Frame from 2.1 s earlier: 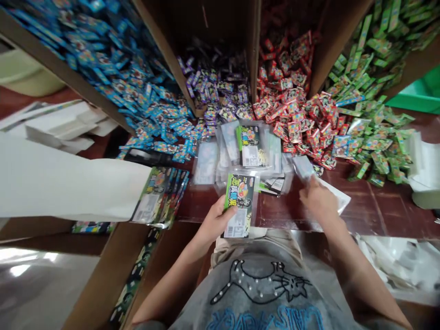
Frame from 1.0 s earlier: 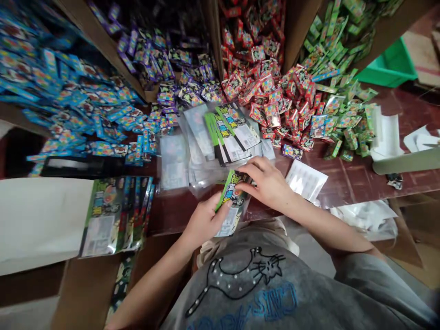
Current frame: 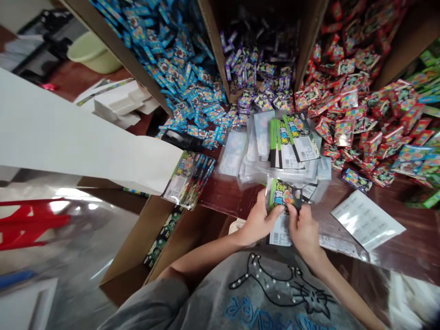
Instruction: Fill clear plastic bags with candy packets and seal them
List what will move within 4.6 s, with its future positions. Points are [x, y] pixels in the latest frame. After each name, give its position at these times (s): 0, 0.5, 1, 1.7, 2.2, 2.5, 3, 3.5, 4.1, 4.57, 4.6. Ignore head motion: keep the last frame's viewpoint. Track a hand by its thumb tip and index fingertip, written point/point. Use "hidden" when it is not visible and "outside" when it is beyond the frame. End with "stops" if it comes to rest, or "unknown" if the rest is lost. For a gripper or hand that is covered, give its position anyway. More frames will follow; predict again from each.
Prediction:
clear bag with green-black card: [283, 209] [280, 211] [280, 211] [283, 218] [272, 214] [278, 231] [263, 233] [274, 207] [275, 211] [286, 215] [287, 214]
blue candy packet: hidden hidden hidden [318, 229] [316, 233] [320, 223] [316, 219] [317, 221] [303, 225] [307, 225] [307, 225]
purple candy packet: [356, 180] [356, 180] [376, 196] [359, 215] [349, 226] [345, 229] hidden hidden [340, 225] [324, 229] [322, 229]
left hand: [282, 206]/[273, 187] [241, 152]/[232, 126] [236, 125]/[220, 104] [279, 218]/[298, 231] [309, 236]/[328, 213] [311, 230]/[330, 208] [271, 236]/[286, 231] [277, 225]/[282, 203] [275, 226]/[287, 205] [280, 228]/[292, 206] [282, 229]/[294, 206]
right hand: [291, 207]/[292, 212] [363, 189]/[371, 174] [380, 187]/[384, 186] [316, 250]/[327, 215] [342, 234]/[342, 210] [348, 236]/[350, 214] [312, 233]/[316, 207] [312, 229]/[317, 210] [301, 240]/[298, 217] [327, 240]/[324, 216] [323, 239]/[321, 215]

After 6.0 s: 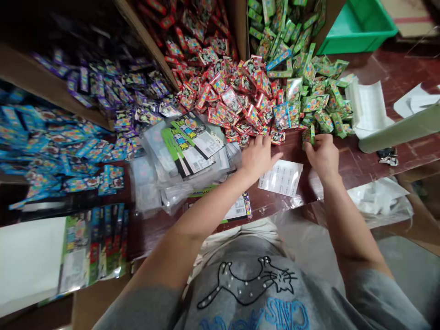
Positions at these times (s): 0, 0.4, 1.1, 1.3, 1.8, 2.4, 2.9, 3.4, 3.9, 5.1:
clear bag with green-black card: [230, 208] [230, 208] [216, 212] [213, 216] [207, 217] [210, 215] [216, 220] [218, 213] [225, 205] [232, 235]
red candy packet: hidden [273, 153] [259, 199] [254, 203] [250, 204] [250, 199] [246, 212] hidden hidden hidden
green candy packet: [309, 138] [310, 199] [293, 187] [268, 201] [264, 200] [264, 204] [256, 210] [249, 206] hidden hidden
left hand: [278, 156]/[266, 142] [262, 161]/[265, 150] [259, 207]/[259, 179] [256, 212]/[255, 182] [251, 215]/[249, 180] [221, 228]/[221, 201] [222, 231]/[226, 202] [227, 227]/[227, 200] [242, 220]/[219, 187] [230, 210]/[229, 209]
right hand: [305, 142]/[315, 137] [314, 184]/[309, 186] [296, 199]/[300, 191] [273, 220]/[270, 205] [259, 216]/[252, 181] [253, 214]/[249, 188] [251, 224]/[237, 199] [256, 218]/[245, 197] [247, 209]/[247, 185] [242, 211]/[243, 210]

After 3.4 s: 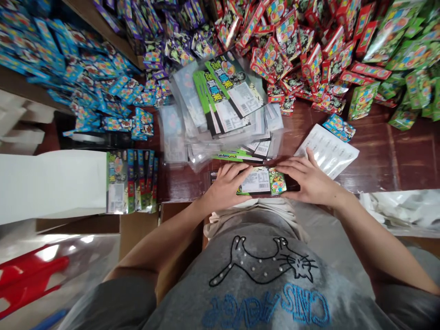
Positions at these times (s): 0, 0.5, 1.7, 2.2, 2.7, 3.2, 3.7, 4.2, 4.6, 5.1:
clear bag with green-black card: [244, 180] [258, 173] [260, 205] [264, 201] [264, 196] [266, 200] [266, 200] [266, 200] [266, 200] [263, 195]
white sticker sheet: [328, 152] [328, 152] [328, 152] [328, 152] [324, 151] [337, 169] [334, 164] [327, 162] [326, 164] [318, 172]
left hand: [249, 195]/[253, 169] [269, 193]/[250, 152] [259, 179]/[257, 178] [260, 178]/[258, 175] [257, 166]/[257, 167] [324, 145]/[315, 145] [320, 160]/[317, 154] [310, 174]/[317, 167] [312, 174]/[317, 168] [259, 165]/[260, 164]
right hand: [282, 194]/[275, 170] [280, 183]/[284, 157] [273, 183]/[273, 182] [277, 185]/[274, 180] [342, 154]/[346, 153] [351, 160]/[349, 163] [336, 154]/[331, 160] [347, 157]/[342, 160] [333, 159]/[336, 139] [320, 166]/[331, 137]

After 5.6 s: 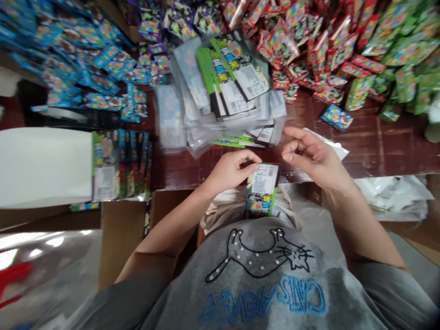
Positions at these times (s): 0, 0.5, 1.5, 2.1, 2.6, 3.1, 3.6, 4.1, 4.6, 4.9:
clear bag with green-black card: [261, 191] [286, 194] [285, 188] [259, 156] [255, 186] [246, 205] [246, 198] [247, 204] [248, 201] [250, 201]
white sticker sheet: [330, 148] [318, 151] stops
left hand: [256, 166]/[258, 165] [296, 168]/[298, 170] [288, 165]/[288, 167] [224, 156]/[207, 137] [256, 170]/[243, 151] [244, 180]/[241, 171] [236, 170]/[233, 155] [241, 176]/[241, 175] [247, 169]/[246, 170] [249, 182]/[249, 176]
right hand: [288, 153]/[290, 129] [335, 148]/[348, 121] [296, 168]/[302, 135] [293, 171]/[320, 140] [270, 165]/[291, 135] unknown

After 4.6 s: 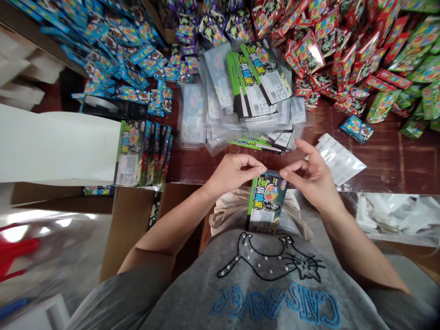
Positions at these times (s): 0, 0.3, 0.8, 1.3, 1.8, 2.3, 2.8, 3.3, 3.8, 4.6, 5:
clear bag with green-black card: [267, 201] [269, 201] [267, 204] [179, 148] [123, 155] stops
blue candy packet: [356, 129] [356, 129] [356, 129] [356, 129] [356, 129] [356, 129] [356, 129] [356, 129] [356, 129] [322, 158] [294, 163]
clear bag with green-black card: hidden hidden hidden hidden [261, 85] [262, 86] [261, 180] [257, 166] [250, 159] [250, 159] [256, 172]
left hand: [267, 170]/[265, 171] [270, 182]/[268, 177] [269, 175]/[268, 175] [196, 168]/[154, 129] [162, 145]/[127, 116] [243, 107]/[244, 107] [260, 178]/[267, 173] [259, 163]/[257, 165] [212, 58]/[175, 43] [304, 181]/[299, 157] [244, 193]/[266, 176]
right hand: [281, 173]/[294, 140] [296, 184]/[293, 162] [277, 179]/[276, 172] [204, 141]/[207, 120] [260, 132]/[255, 116] [278, 149]/[255, 127] [269, 159]/[273, 153] [272, 156]/[275, 150] [272, 147]/[278, 145] [317, 168]/[337, 146] [287, 180]/[302, 151]

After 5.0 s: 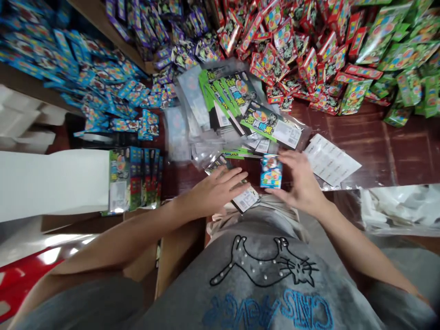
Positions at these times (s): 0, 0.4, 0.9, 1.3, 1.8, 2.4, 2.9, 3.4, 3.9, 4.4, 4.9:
blue candy packet: [271, 171] [249, 171] [249, 171] [249, 171] [246, 182] [250, 175] [253, 179] hidden hidden hidden hidden
clear bag with green-black card: [234, 185] [215, 203] [209, 190] [209, 185] [210, 187] [219, 179] [225, 180] [227, 178] [235, 173] stops
purple candy packet: [270, 170] [263, 173] [263, 168] [268, 172] [258, 181] [263, 179] [260, 180] [258, 176] [259, 172] hidden hidden
green candy packet: [353, 96] [353, 96] [353, 96] [353, 96] [353, 96] [353, 96] [353, 96] [353, 96] [353, 96] [335, 138] [317, 181]
left hand: [232, 204]/[250, 186] [216, 216]/[223, 190] [212, 204]/[215, 177] [216, 199]/[216, 173] [219, 199]/[220, 173] [227, 193]/[227, 167] [231, 194]/[233, 169] [231, 190]/[235, 165] [236, 188]/[238, 162] [284, 132]/[295, 111] [322, 106]/[320, 101]
right hand: [266, 189]/[275, 159] [255, 193]/[255, 155] [263, 183]/[269, 176] [259, 194]/[260, 158] [251, 196]/[241, 176] [250, 191]/[249, 170] [262, 189]/[255, 169] [265, 184]/[257, 166] [259, 190]/[259, 168] [338, 95]/[370, 78] [309, 188]/[326, 180]

